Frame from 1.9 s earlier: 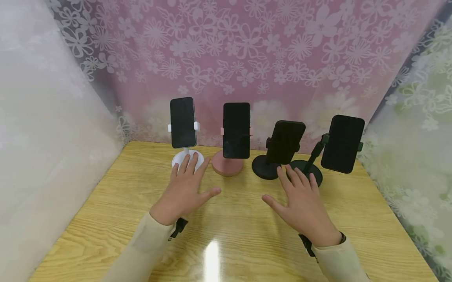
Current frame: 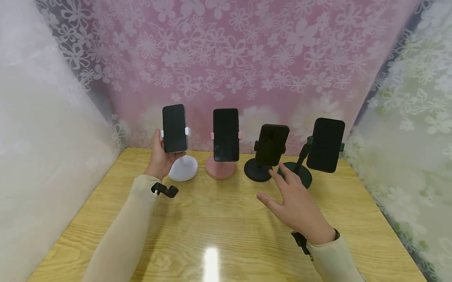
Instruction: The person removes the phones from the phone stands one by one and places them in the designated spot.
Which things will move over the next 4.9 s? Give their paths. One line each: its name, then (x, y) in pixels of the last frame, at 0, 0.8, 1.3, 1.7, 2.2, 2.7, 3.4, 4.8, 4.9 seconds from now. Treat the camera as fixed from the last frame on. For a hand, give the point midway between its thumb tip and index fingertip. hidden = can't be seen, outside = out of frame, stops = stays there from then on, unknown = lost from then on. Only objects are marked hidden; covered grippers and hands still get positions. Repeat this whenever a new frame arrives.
white phone stand: (182, 163) (165, 188) (187, 205) (228, 214) (237, 217) (235, 220) (233, 224) (223, 222) (223, 221)
silver-edged phone: (174, 128) (148, 145) (180, 164) (222, 174) (232, 185) (231, 186) (232, 187) (235, 186) (236, 184)
left hand: (175, 129) (145, 142) (174, 156) (217, 162) (226, 178) (223, 167) (235, 174) stops
right hand: (268, 181) (270, 182) (270, 181) (271, 185) (271, 190) (266, 193) (242, 202) (245, 188) (246, 187)

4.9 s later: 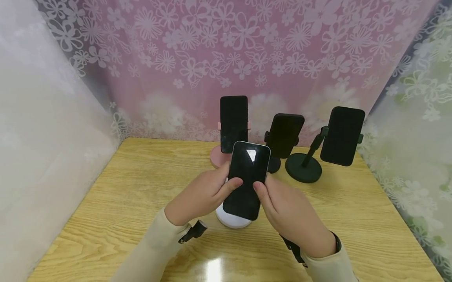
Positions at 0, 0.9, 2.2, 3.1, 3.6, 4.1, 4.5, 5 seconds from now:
white phone stand: (233, 221) (230, 217) (231, 218) (231, 215) (229, 215) (227, 213) (226, 205) (223, 201)
silver-edged phone: (246, 181) (248, 179) (249, 178) (247, 176) (245, 174) (246, 174) (240, 168) (237, 163)
left hand: (249, 171) (250, 178) (249, 178) (248, 176) (247, 175) (234, 181) (229, 176) (227, 172)
right hand: (258, 184) (261, 184) (260, 179) (261, 182) (258, 179) (262, 183) (254, 178) (254, 172)

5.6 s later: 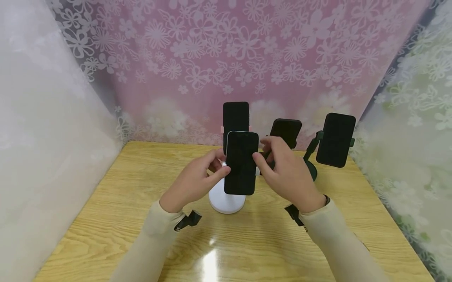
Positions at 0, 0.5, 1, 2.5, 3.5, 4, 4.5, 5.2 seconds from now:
silver-edged phone: (241, 163) (240, 164) (239, 166) (241, 169) (240, 170) (239, 170) (240, 172) (239, 175)
left hand: (235, 163) (235, 165) (233, 167) (238, 167) (236, 168) (234, 167) (231, 171) (230, 173)
right hand: (260, 150) (235, 138) (230, 141) (233, 146) (233, 147) (231, 146) (233, 148) (234, 151)

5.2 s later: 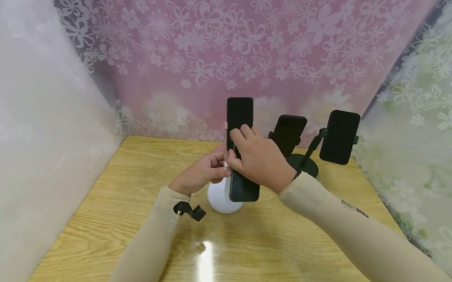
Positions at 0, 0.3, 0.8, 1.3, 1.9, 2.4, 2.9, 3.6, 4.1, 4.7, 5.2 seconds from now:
white phone stand: (225, 193) (226, 193) (226, 194) (225, 195) (226, 192) (228, 192) (228, 192) (229, 191) (230, 191) (233, 191) (237, 190)
silver-edged phone: (245, 172) (246, 171) (248, 173) (248, 180) (277, 221) (282, 219) (279, 214) stops
left hand: (236, 169) (237, 168) (240, 168) (245, 169) (245, 169) (245, 168) (245, 167) (246, 167) (245, 169) (243, 172) (245, 172)
right hand: (240, 147) (241, 145) (241, 144) (250, 151) (281, 204) (282, 196) (273, 188) (269, 192) (264, 187) (266, 170) (290, 161)

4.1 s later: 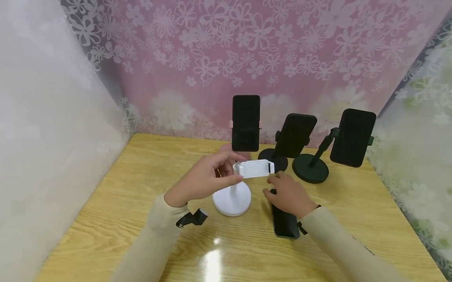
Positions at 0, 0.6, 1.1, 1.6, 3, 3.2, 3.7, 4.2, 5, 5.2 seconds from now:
white phone stand: (232, 193) (234, 195) (236, 194) (238, 197) (185, 174) (184, 162) (182, 149) stops
left hand: (249, 170) (247, 174) (249, 174) (255, 183) (190, 145) (184, 129) (175, 118) (173, 117) unknown
right hand: (270, 188) (272, 172) (297, 163) (308, 161) (316, 156) (316, 157) (308, 158) (307, 159) stops

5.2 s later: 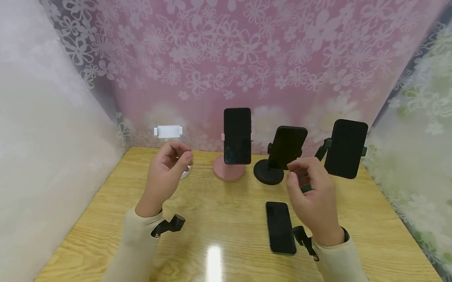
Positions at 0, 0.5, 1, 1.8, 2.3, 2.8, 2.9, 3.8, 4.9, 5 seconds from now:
pink phone stand: (229, 170) (229, 170) (229, 170) (234, 168) (235, 167) (249, 143) (249, 145) (237, 217) (215, 223) (215, 223)
black phone: (237, 136) (237, 136) (237, 136) (238, 136) (238, 136) (235, 139) (234, 141) (233, 177) (239, 203) (240, 203)
left hand: (198, 154) (206, 154) (224, 155) (234, 145) (238, 139) (237, 140) (237, 141) (230, 171) (232, 193) (233, 193)
right hand: (293, 170) (291, 169) (292, 166) (292, 167) (288, 169) (283, 171) (282, 171) (275, 177) (268, 185) (268, 186)

